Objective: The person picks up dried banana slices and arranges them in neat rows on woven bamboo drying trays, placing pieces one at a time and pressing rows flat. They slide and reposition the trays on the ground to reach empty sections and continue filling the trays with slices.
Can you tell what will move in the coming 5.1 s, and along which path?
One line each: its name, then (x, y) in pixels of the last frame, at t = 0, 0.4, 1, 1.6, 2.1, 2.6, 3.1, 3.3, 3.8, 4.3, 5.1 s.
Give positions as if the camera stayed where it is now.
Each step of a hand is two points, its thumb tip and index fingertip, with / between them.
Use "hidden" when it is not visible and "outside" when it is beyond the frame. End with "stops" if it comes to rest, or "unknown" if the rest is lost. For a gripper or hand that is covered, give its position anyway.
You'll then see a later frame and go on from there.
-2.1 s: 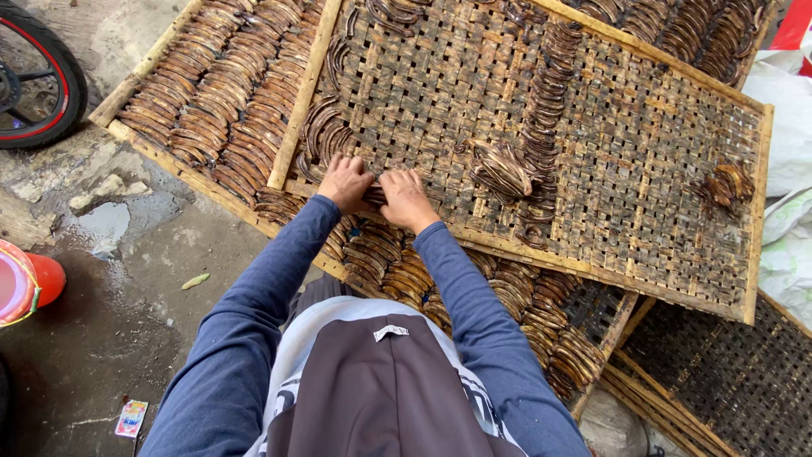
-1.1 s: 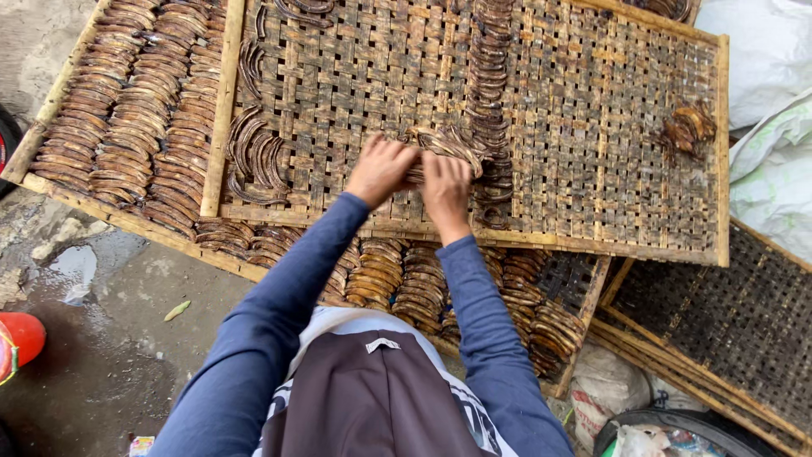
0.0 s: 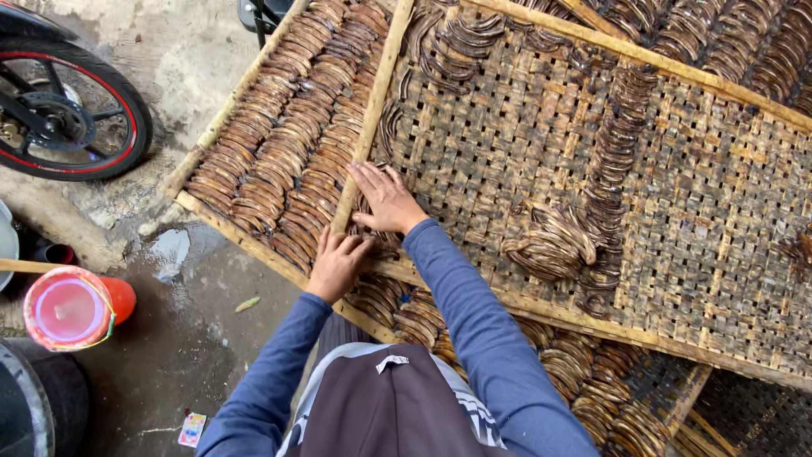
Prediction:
bunch of curved banana slices: (376, 222) (376, 215) (380, 219) (414, 235) (459, 237) (455, 255) (561, 251) hidden hidden hidden hidden
few thin dark banana slices: (390, 127) (390, 127) (392, 116) (412, 132) (419, 17) (433, 24) (401, 51) (474, 125) hidden hidden hidden
left hand: (357, 258)/(370, 238) (357, 248)/(364, 237) (389, 109)/(369, 88) (401, 128)/(410, 105) outside (420, 11)/outside (391, 60)/(400, 19) (467, 134)/(484, 100) (584, 300)/(602, 253) (414, 87)/(405, 48) (403, 74)/(409, 57)
right hand: (354, 216)/(350, 160) (389, 220)/(371, 196) (384, 213)/(378, 208) (429, 236)/(426, 223) (456, 248)/(457, 245) (449, 263)/(456, 255) (530, 265)/(567, 251) (513, 267)/(569, 238) (591, 339)/(607, 337) (537, 151)/(541, 142) outside

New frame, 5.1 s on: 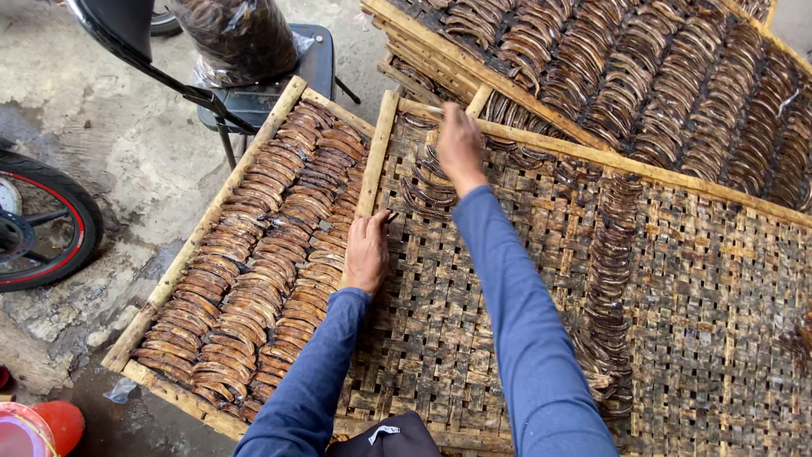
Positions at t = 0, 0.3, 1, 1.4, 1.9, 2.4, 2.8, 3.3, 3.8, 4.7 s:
large pile of dried banana slices: (589, 366) (589, 366) (589, 366) (589, 366) (589, 366) (589, 366) (589, 366) (589, 366) (589, 366) (542, 433)
handful of banana slice scraps: (416, 122) (415, 125) (536, 160) (523, 166) (487, 148) (476, 161) (468, 172) (485, 249) hidden hidden
left hand: (382, 218)/(386, 201) (390, 224)/(386, 208) (385, 228)/(381, 214) (385, 229)/(382, 216) (386, 228)/(383, 215) (387, 229)/(384, 217) (387, 228)/(385, 215) (391, 237)/(390, 230) (590, 374)/(592, 347) (566, 407)/(544, 372)
right hand: (443, 108)/(440, 101) (403, 122)/(395, 97) (513, 155)/(528, 142) (510, 172)/(528, 160) (495, 155)/(493, 142) (490, 165)/(486, 151) (478, 181)/(470, 160) (503, 264)/(510, 251) (528, 395)/(579, 368) (568, 420)/(539, 396)

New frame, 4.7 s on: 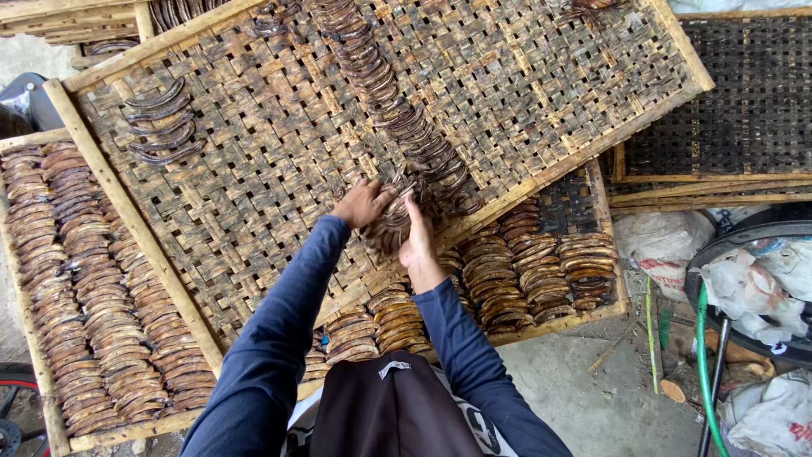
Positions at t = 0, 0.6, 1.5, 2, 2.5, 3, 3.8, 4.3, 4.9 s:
large pile of dried banana slices: (393, 218) (292, 263) (261, 277) stops
bunch of dark curved banana slices: (162, 122) (162, 122) (162, 122) (159, 109) (172, 121) (176, 131) (200, 119) (246, 232) (280, 267)
left hand: (400, 186)/(385, 176) (272, 252)/(273, 247) (229, 295)/(223, 285) (201, 313)/(189, 304) (188, 328)/(180, 320) (205, 311)/(197, 301) (200, 274)/(201, 265) (211, 229)/(238, 207) (232, 270)/(246, 265)
right hand: (409, 193)/(396, 198) (278, 251)/(284, 232) (289, 253)/(284, 238) (144, 126)/(140, 73) (161, 147)/(161, 93) (167, 148)/(167, 114) (188, 134)/(192, 125) (239, 252)/(224, 230) (283, 249)/(281, 256)

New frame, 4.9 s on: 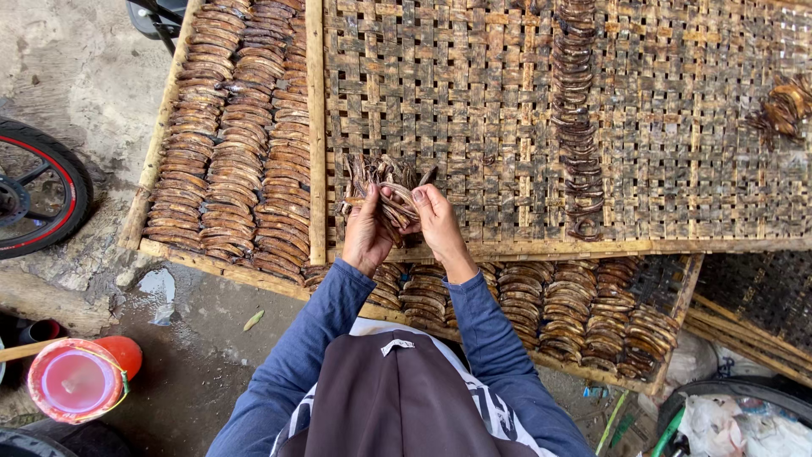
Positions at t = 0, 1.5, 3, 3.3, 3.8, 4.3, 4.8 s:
bunch of dark curved banana slices: (397, 206) (596, 326) (620, 287) (614, 293) (617, 284) (632, 294) (610, 279)
single dried banana slice: hidden hidden hidden hidden (645, 299) (653, 314) (632, 296)
left hand: (370, 186)/(381, 189) (602, 319)/(602, 323) (625, 297)/(617, 288) (610, 300)/(609, 290) (626, 300)/(624, 297) (652, 299)/(648, 296) (622, 290)/(612, 283)
right hand: (417, 193)/(408, 198) (623, 346)/(634, 324) (656, 313)/(662, 311) (641, 310)/(644, 309) (645, 304)/(650, 294) (661, 305)/(660, 300) (642, 302)/(646, 295)

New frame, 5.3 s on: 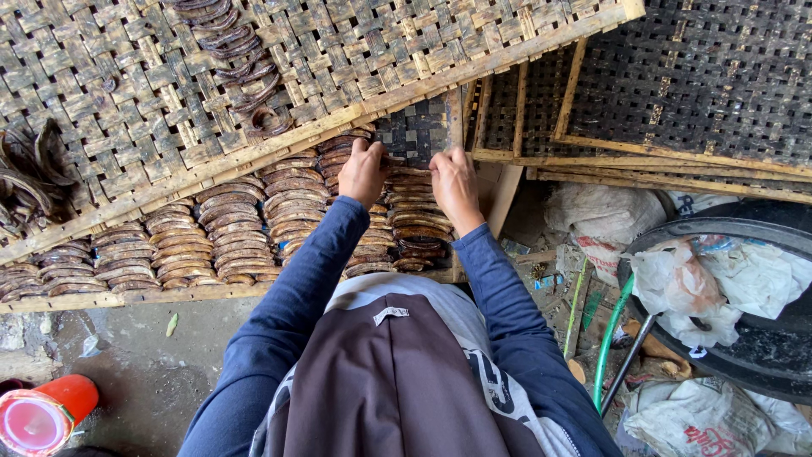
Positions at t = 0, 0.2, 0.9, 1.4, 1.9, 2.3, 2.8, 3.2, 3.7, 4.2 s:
bunch of dark curved banana slices: (383, 160) (374, 153) (382, 165) (397, 170) (366, 168) (362, 150) (371, 165) (366, 164) (389, 155) (400, 152)
single dried banana slice: hidden hidden hidden hidden (387, 146) (389, 149) (398, 163) hidden hidden hidden
left hand: (383, 171)/(379, 155) (380, 161)/(368, 147) (374, 146)/(385, 152) (393, 165)/(392, 163) (389, 154)/(389, 146) (378, 153)/(377, 156) (372, 168)/(368, 164) (362, 133)/(369, 138) (387, 159)/(389, 149) (384, 151)/(379, 148)
right hand: (437, 170)/(436, 169) (443, 161)/(443, 157) (398, 156)/(397, 150) (404, 155)/(404, 147) (395, 140)/(400, 135) (400, 156)/(399, 147) (425, 162)/(426, 162) (396, 170)/(401, 151) (406, 158)/(402, 149) (424, 150)/(425, 145)

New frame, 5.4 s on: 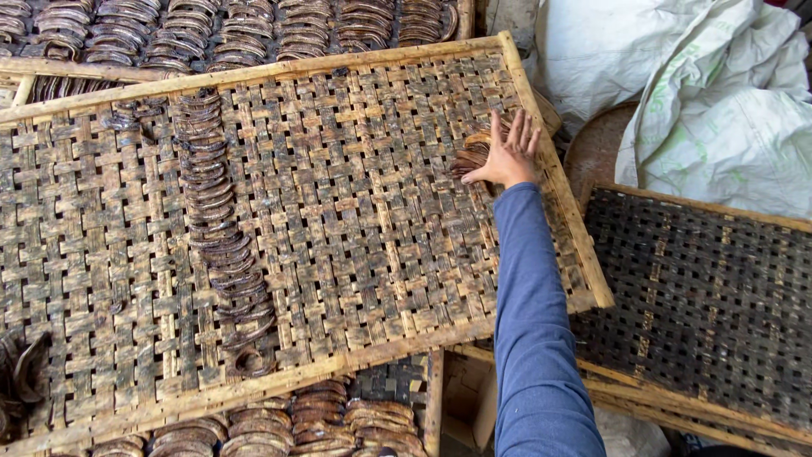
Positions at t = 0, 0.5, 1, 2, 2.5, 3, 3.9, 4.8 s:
small pile of golden banana slices: (480, 150) (479, 163) (477, 192) (51, 372) (15, 395) stops
single reddish banana slice: hidden hidden hidden hidden hidden hidden (304, 440) (394, 385)
right hand: (463, 183)/(500, 109) (466, 183)/(495, 145) (462, 189)/(472, 181) (69, 349)/(123, 321) (67, 363)/(78, 349) (84, 376)/(88, 362) (318, 446)/(320, 435) (420, 391)/(416, 388)

